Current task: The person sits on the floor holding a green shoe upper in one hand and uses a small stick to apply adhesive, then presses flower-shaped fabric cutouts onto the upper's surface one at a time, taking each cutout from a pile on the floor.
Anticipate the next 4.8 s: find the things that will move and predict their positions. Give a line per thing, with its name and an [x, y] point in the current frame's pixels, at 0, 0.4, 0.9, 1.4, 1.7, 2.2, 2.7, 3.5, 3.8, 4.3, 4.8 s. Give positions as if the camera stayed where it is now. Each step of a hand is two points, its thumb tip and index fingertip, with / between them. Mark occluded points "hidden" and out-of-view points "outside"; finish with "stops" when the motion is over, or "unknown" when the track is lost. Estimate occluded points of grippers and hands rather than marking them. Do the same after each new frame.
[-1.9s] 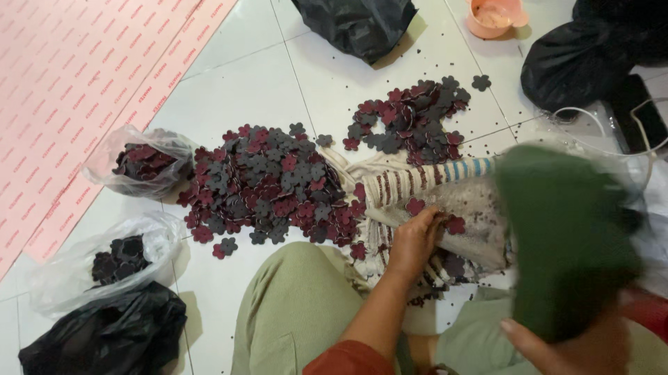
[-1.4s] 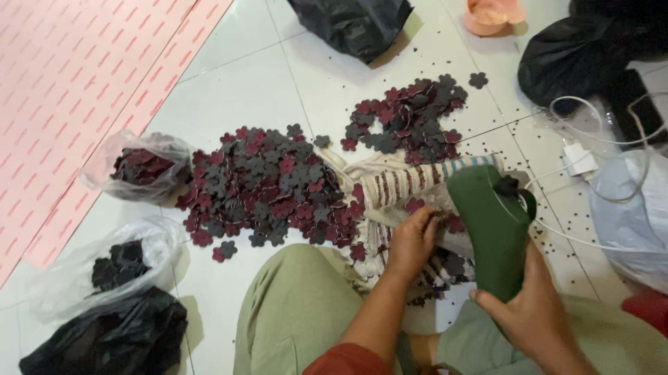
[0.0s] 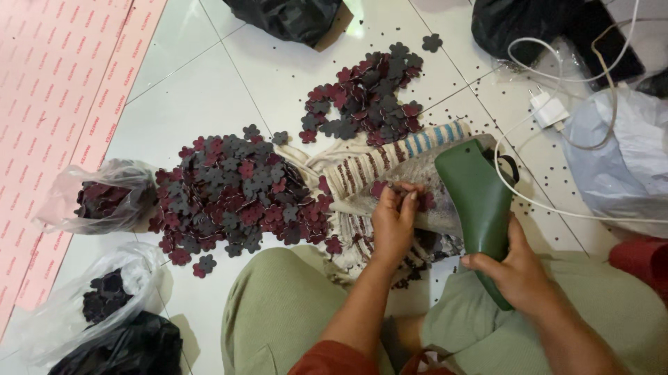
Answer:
green shoe last: [478, 208] [477, 209] [570, 210] [461, 214] [610, 195] [488, 209] [473, 214] [489, 212] [486, 207] stops
thin metal punch stick: [402, 191] [411, 192] [428, 197] [430, 195] [431, 194] [430, 195] [390, 186] [336, 173] [350, 171] [355, 172] [358, 172]
left hand: [414, 196]/[413, 192] [419, 198]/[421, 195] [431, 206]/[429, 192] [425, 210]/[430, 196] [423, 207]/[425, 188] [428, 213]/[426, 190] [422, 200]/[419, 199] [346, 172]/[348, 166] [361, 173]/[362, 165] [367, 176]/[369, 170] [369, 176]/[371, 168]
right hand: [467, 260]/[496, 208] [468, 262]/[499, 210] [506, 315]/[525, 272] [471, 289]/[504, 212] [498, 297]/[533, 230] [494, 294]/[539, 213] [474, 287]/[515, 217] [481, 267]/[520, 207] [478, 262]/[520, 202] stops

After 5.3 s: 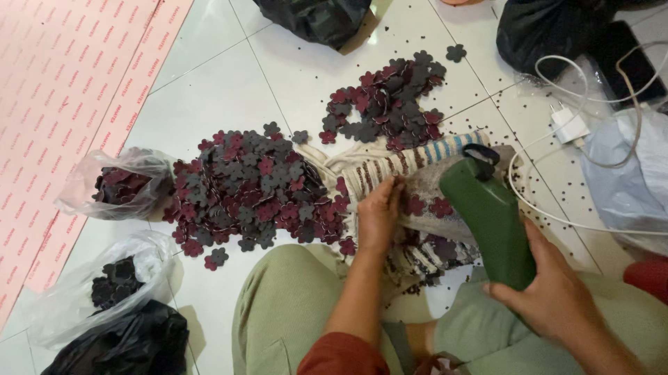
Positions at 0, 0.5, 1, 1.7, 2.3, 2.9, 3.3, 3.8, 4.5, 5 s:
green shoe last: [491, 219] [425, 202] [564, 190] [558, 193] [535, 158] [438, 215] [436, 220] [487, 145] [501, 137] [496, 138]
thin metal punch stick: [398, 182] [397, 183] [397, 184] [399, 181] [398, 180] [394, 178] [374, 173] [393, 175] [423, 195] [447, 200]
maroon flower cutout: [414, 205] [414, 205] [414, 205] [414, 205] [414, 205] [414, 205] [414, 205] [414, 205] [432, 206] hidden
left hand: [400, 186]/[401, 178] [397, 198]/[397, 192] [394, 189]/[394, 178] [394, 188]/[395, 177] [395, 189]/[396, 177] [394, 185]/[391, 174] [376, 177]/[379, 167] [398, 177]/[389, 176] [437, 205]/[427, 199] [448, 206]/[443, 194]
right hand: [490, 284]/[527, 214] [434, 266]/[465, 197] [445, 269]/[477, 192] [440, 265]/[465, 200] [462, 269]/[490, 221] [437, 273]/[470, 199] [445, 280]/[465, 206] [472, 199]/[510, 143] [483, 190]/[530, 127] [482, 192]/[527, 131]

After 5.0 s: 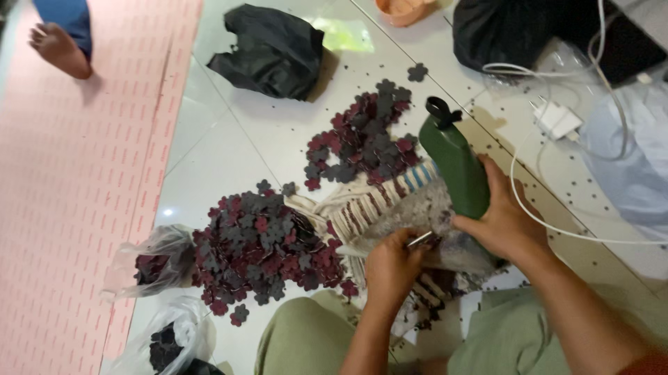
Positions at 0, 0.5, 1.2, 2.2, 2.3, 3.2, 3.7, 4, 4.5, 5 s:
green shoe last: [456, 167] [455, 167] [453, 168] [455, 170] [453, 166] [454, 167] [453, 167] [451, 174] [431, 195] [429, 192]
thin metal punch stick: [420, 240] [280, 240] [334, 174] [376, 151] [389, 142] [427, 252] [406, 231] [403, 225] [367, 231] [362, 238]
maroon flower cutout: hidden hidden hidden [406, 238] [406, 238] [435, 243] stops
left hand: [420, 246]/[415, 233] [289, 241]/[279, 231] [348, 179]/[339, 177] [388, 159]/[379, 149] [399, 152]/[388, 141] [431, 257]/[433, 245] [417, 239]/[413, 226] [416, 235]/[409, 224] [384, 232]/[381, 229] [369, 239]/[366, 231]
right hand: [454, 225]/[486, 153] [454, 225]/[485, 155] [452, 226]/[482, 155] [454, 227]/[485, 156] [452, 224]/[484, 153] [454, 226]/[484, 156] [450, 223]/[480, 151] [449, 231]/[477, 159] [436, 249]/[457, 174] [441, 249]/[458, 175]

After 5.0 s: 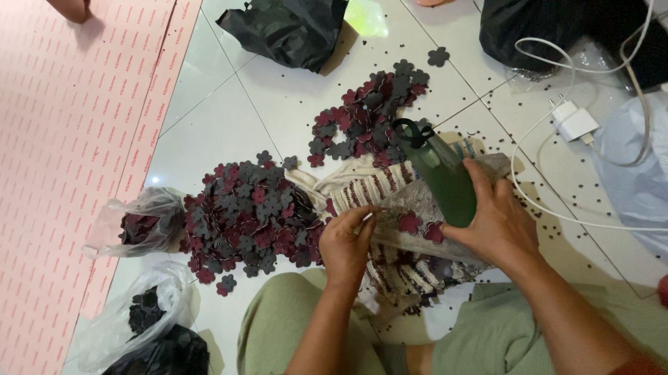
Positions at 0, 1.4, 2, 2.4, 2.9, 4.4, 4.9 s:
green shoe last: [440, 177] [439, 177] [439, 177] [441, 182] [537, 231] [467, 219] [414, 236]
thin metal punch stick: [367, 216] [354, 210] [365, 208] [375, 214] stops
left hand: [374, 218]/[372, 210] [360, 207]/[356, 196] [372, 210]/[376, 204] [379, 219]/[379, 207] [379, 222]/[379, 212] stops
right hand: [445, 235]/[472, 162] [443, 232]/[468, 157] [443, 235]/[471, 160] [443, 236]/[470, 163] [442, 319]/[453, 282] [439, 317]/[467, 247] [415, 298]/[446, 228]

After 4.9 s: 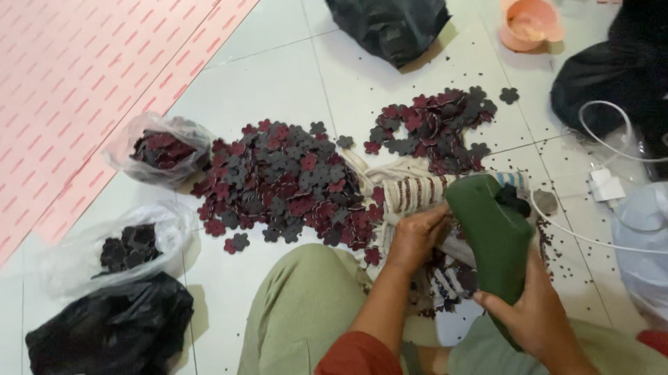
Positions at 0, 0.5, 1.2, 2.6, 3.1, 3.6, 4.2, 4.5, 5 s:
green shoe last: [493, 237] [478, 257] [527, 244] [533, 242] [509, 252] [666, 352] [655, 266] [509, 248] [534, 265]
thin metal punch stick: [447, 214] [440, 206] [451, 212] [484, 225] [486, 227] [488, 229] [488, 229] [486, 227] [482, 224]
left hand: [444, 222]/[447, 207] [436, 209]/[438, 199] [461, 217]/[463, 212] [483, 231]/[489, 221] [476, 245]/[481, 237] [482, 236]/[490, 222] [481, 237]/[489, 222] [475, 242]/[482, 231] [482, 230]/[485, 214]
right hand: [481, 294]/[527, 237] [478, 312]/[512, 249] [509, 285]/[545, 250] [520, 298]/[564, 252] [510, 316]/[554, 255] [558, 337]/[606, 292] [556, 341]/[595, 292] [503, 311]/[551, 262] [531, 324]/[576, 258]

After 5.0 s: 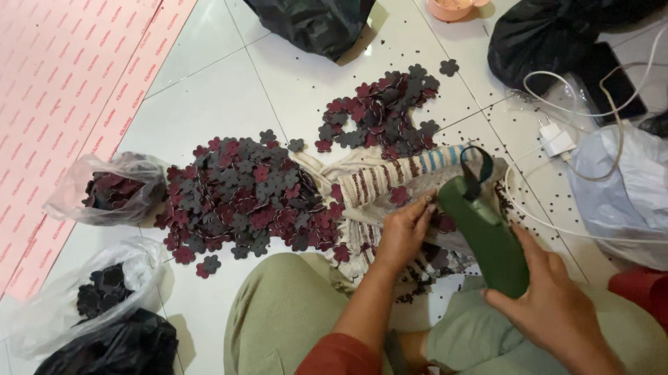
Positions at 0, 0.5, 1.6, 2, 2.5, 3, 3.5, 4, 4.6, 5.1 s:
green shoe last: [484, 235] [477, 235] [509, 217] [506, 218] [482, 239] [631, 245] [500, 243] [488, 234] [500, 257] [509, 213]
thin metal punch stick: [431, 204] [365, 185] [441, 210] [462, 218] [459, 218] [457, 217] hidden hidden [395, 195] [408, 191]
left hand: [431, 210]/[433, 193] [372, 185]/[376, 175] [446, 215]/[450, 212] [456, 225]/[464, 213] [455, 231]/[457, 220] [454, 228]/[456, 213] [454, 231]/[455, 221] [452, 229]/[452, 216] [407, 197]/[414, 187] [421, 193]/[423, 189]
right hand: [489, 294]/[521, 222] [486, 293]/[511, 227] [501, 259]/[531, 215] [497, 272]/[547, 215] [494, 307]/[528, 241] [536, 327]/[568, 258] [500, 310]/[531, 246] [488, 299]/[525, 237] [515, 320]/[533, 250] [498, 253]/[521, 225]

